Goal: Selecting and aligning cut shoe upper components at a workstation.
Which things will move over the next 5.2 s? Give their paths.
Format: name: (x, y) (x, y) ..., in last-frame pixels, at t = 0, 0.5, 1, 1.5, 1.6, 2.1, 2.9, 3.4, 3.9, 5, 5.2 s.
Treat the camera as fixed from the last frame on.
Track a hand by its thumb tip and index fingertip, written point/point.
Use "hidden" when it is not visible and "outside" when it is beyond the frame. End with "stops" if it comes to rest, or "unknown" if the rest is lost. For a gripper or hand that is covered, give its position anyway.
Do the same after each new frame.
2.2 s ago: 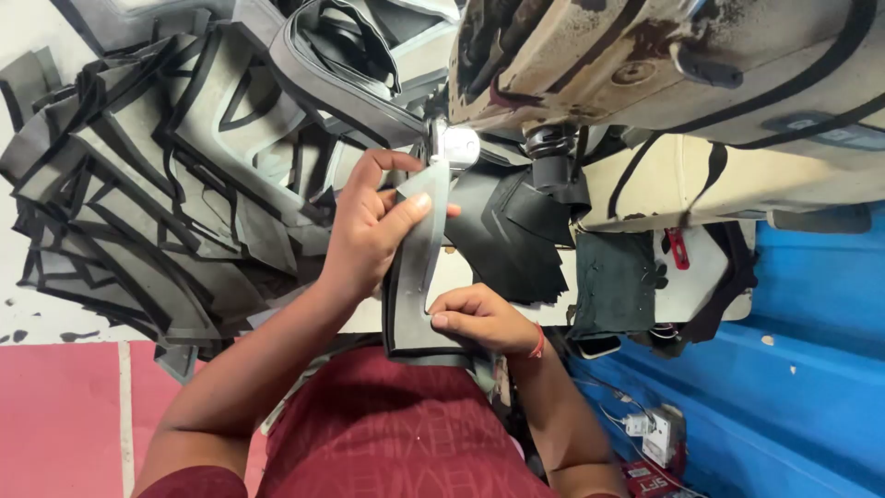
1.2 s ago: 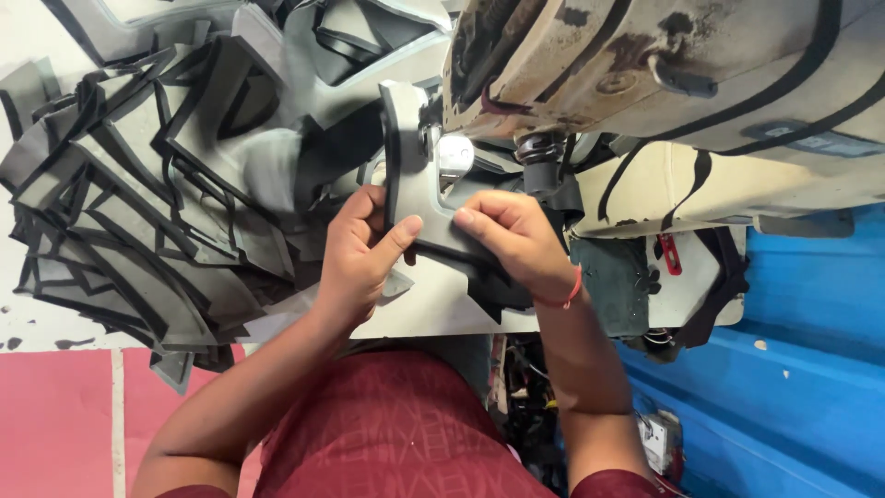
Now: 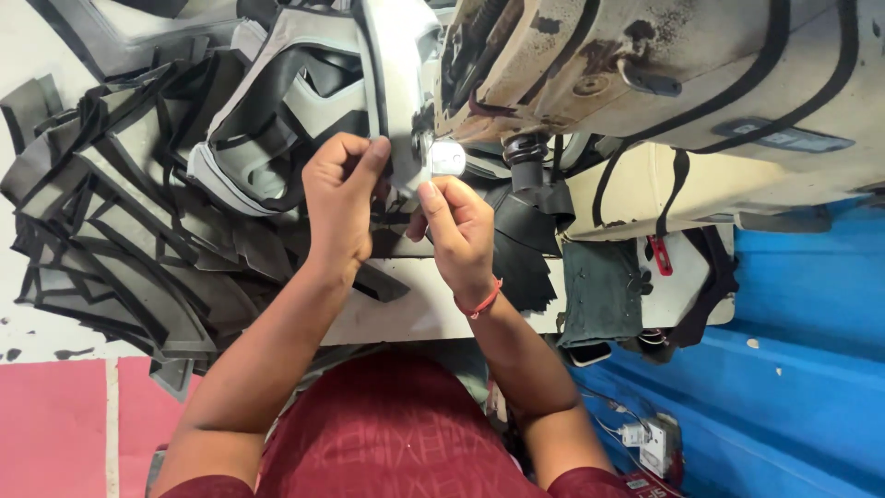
grey shoe upper piece with black edge: (394, 83) (318, 151) stops
grey shoe upper piece with black edge: hidden hidden (327, 277) (383, 298) (365, 292) (337, 302) (364, 304) (408, 290) (411, 246) (410, 147) (404, 116)
black lining piece: hidden (476, 229) (416, 344) (390, 353) (352, 272) (327, 267) hidden hidden hidden hidden hidden
left hand: (382, 143)/(381, 161) (410, 268)/(412, 262) (400, 351)/(413, 346) (382, 332)/(410, 330) (352, 271)/(376, 259) (337, 277)/(354, 257) (356, 218)/(373, 213) (406, 197)/(396, 175) (402, 235)/(396, 192) (389, 217)/(386, 220) (387, 191)/(382, 197)
right hand: (426, 189)/(414, 201) (452, 235)/(465, 225) (380, 268)/(382, 257) (475, 303)/(470, 283) (444, 300)/(430, 287) (398, 323)/(385, 296) (412, 327)/(411, 338) (439, 323)/(434, 334) (447, 281)/(444, 292) (432, 200)/(420, 210) (429, 198)/(416, 210)

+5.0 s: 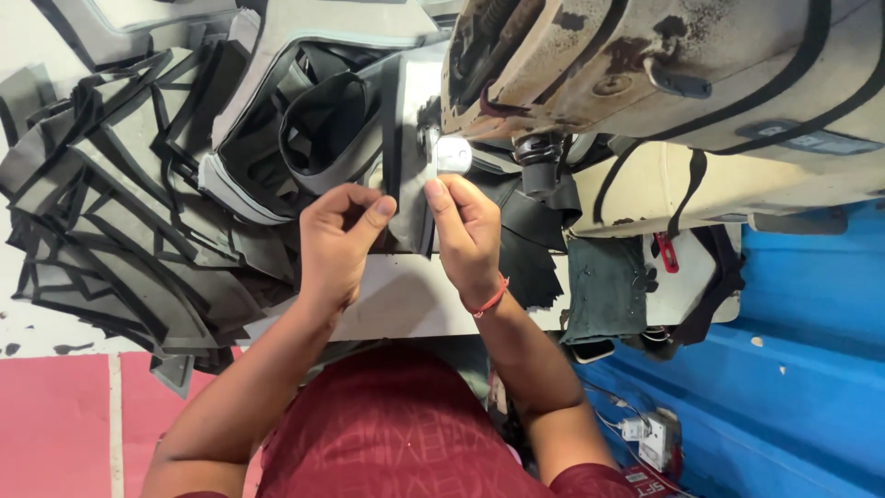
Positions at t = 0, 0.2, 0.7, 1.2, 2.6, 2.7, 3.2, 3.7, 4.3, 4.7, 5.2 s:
grey shoe upper piece with black edge: (415, 131) (409, 98) (384, 62) (303, 124) stops
grey shoe upper piece with black edge: hidden hidden hidden hidden hidden hidden hidden hidden hidden (294, 263) (323, 256)
pile of grey shoe upper pieces: (131, 221) (131, 221) (131, 221) (131, 221) (163, 231) (162, 238) (164, 232) (178, 249) (185, 241) (175, 241) (175, 241)
bunch of stitched grey shoe uppers: (290, 111) (290, 111) (290, 111) (322, 107) (331, 72) (333, 74) (299, 44) (299, 44) (299, 44) hidden hidden
black lining piece: hidden hidden hidden hidden hidden hidden hidden hidden (466, 234) (403, 321) (392, 370)
left hand: (390, 204)/(386, 208) (387, 178)/(383, 184) (381, 148)/(390, 162) (333, 244)/(333, 212) (156, 210)/(131, 187) (111, 238)/(78, 219) (145, 282)/(94, 223) (277, 289)/(267, 258) (307, 272)/(285, 249) (391, 349)/(407, 323) (379, 400)/(398, 382)
right hand: (434, 187)/(422, 198) (430, 185)/(417, 198) (431, 199)/(412, 204) (452, 93)/(443, 70) (243, 202)/(271, 140) (238, 203)/(271, 149) (314, 241)/(263, 196) (320, 323)/(308, 273) (458, 229)/(460, 224) (382, 305)/(391, 300) (360, 268)/(348, 243)

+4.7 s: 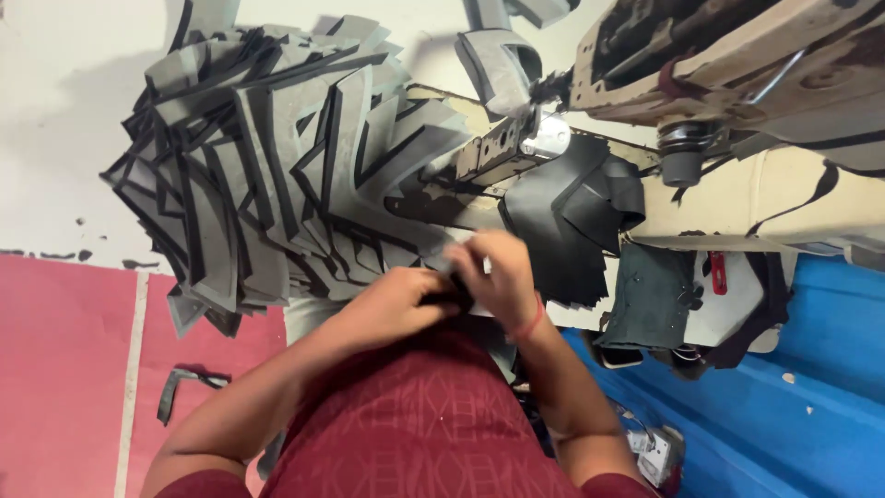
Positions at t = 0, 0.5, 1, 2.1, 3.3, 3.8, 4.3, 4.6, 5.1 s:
grey shoe upper piece with black edge: (366, 208) (392, 208) (412, 157) (416, 230) (481, 241) (482, 231) (458, 240) (463, 237) (496, 234)
black lining piece: (460, 288) (456, 329) (425, 240) (400, 200) hidden hidden hidden hidden hidden
left hand: (445, 312)/(464, 290) (440, 355)/(459, 343) (413, 224)/(431, 206) (376, 205)/(411, 197) (504, 186)/(507, 145) (504, 165)/(503, 132) (495, 362)/(515, 359) (508, 328)/(533, 324) (552, 324)/(555, 320)
right hand: (442, 268)/(453, 264) (424, 228)/(418, 201) (451, 226)/(458, 234) (440, 270)/(432, 241) (488, 278)/(480, 283) (489, 264)/(483, 268) (488, 267)/(481, 270) (496, 265)/(487, 265) (548, 265)/(536, 268)

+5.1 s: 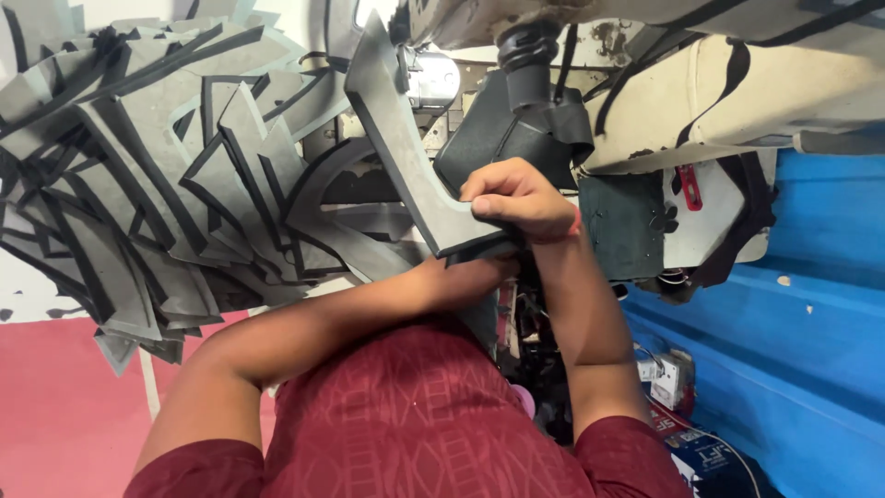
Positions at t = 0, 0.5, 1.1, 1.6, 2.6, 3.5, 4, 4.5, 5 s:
grey shoe upper piece with black edge: (418, 187) (424, 180) (379, 208) (374, 220) (395, 207) (402, 102) (385, 61) (356, 25) (351, 60)
left hand: (513, 267)/(516, 262) (422, 189)/(425, 169) (357, 221)/(393, 210) (360, 167)/(370, 143) (381, 105)/(371, 73) (387, 102)/(371, 97) (368, 110)/(363, 121) (346, 46)/(353, 66) (403, 221)/(403, 190)
right hand: (481, 206)/(473, 213) (471, 202)/(465, 205) (415, 260)/(411, 261) (416, 265)/(416, 270) (430, 241)/(430, 252) (420, 108)/(417, 120) (413, 102)/(406, 124) (417, 131)/(404, 139) (460, 123)/(462, 113)

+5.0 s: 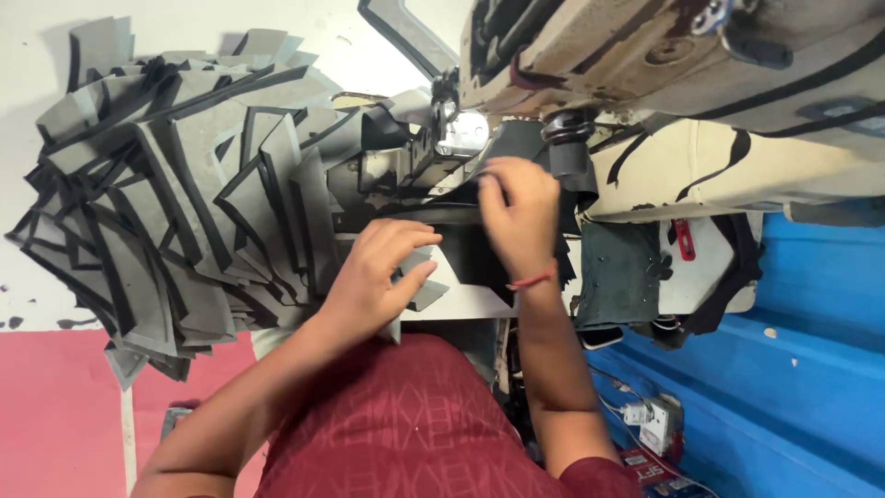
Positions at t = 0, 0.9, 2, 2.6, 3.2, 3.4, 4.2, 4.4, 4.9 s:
grey shoe upper piece with black edge: (318, 221) (352, 271) (358, 243) (359, 245) (428, 259) (427, 251) (434, 186) (438, 158) (430, 147)
black lining piece: (477, 208) (436, 397) (351, 285) (346, 288) hidden hidden hidden hidden hidden
left hand: (429, 269)/(432, 240) (420, 446)/(411, 422) (349, 250)/(366, 221) (346, 239)/(310, 171) (426, 186)/(430, 156) (426, 169)/(421, 144) (421, 203)/(423, 168) (426, 173)/(417, 152) (404, 196)/(399, 195)
right hand: (488, 181)/(491, 173) (401, 274)/(421, 264) (406, 290)/(386, 267) (399, 258)/(398, 260) (446, 296)/(448, 308) (445, 295)/(448, 306) (477, 204)/(474, 221) (475, 177)/(473, 190) (456, 165)/(444, 178)

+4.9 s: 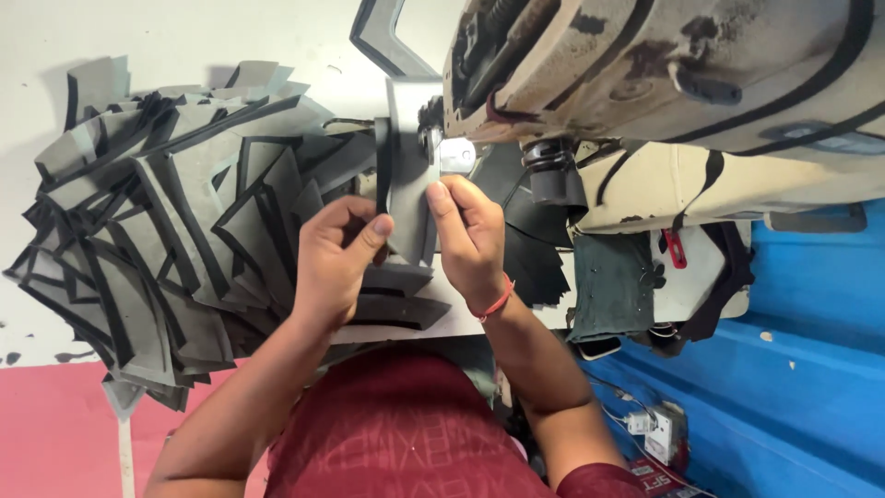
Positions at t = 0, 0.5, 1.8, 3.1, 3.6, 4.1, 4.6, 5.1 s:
grey shoe upper piece with black edge: (412, 173) (408, 138) (373, 144) stops
grey shoe upper piece with black edge: hidden hidden (307, 252) (297, 276) (338, 223) (353, 218) (348, 248) (333, 277)
black lining piece: hidden hidden (471, 229) (426, 387) (417, 366) (373, 274) (332, 281) (381, 275)
left hand: (389, 221)/(385, 220) (384, 143)/(384, 150) (402, 313)/(399, 283) (417, 423)/(423, 403) (428, 377)/(432, 356) (347, 262)/(371, 253) (325, 268)/(349, 245) (314, 250)/(309, 210)
right hand: (436, 190)/(427, 203) (401, 264)/(396, 266) (476, 236)/(478, 231) (346, 332)/(339, 308) (354, 250)/(331, 236) (455, 252)/(447, 233) (377, 314)/(369, 290) (387, 300)/(390, 298)

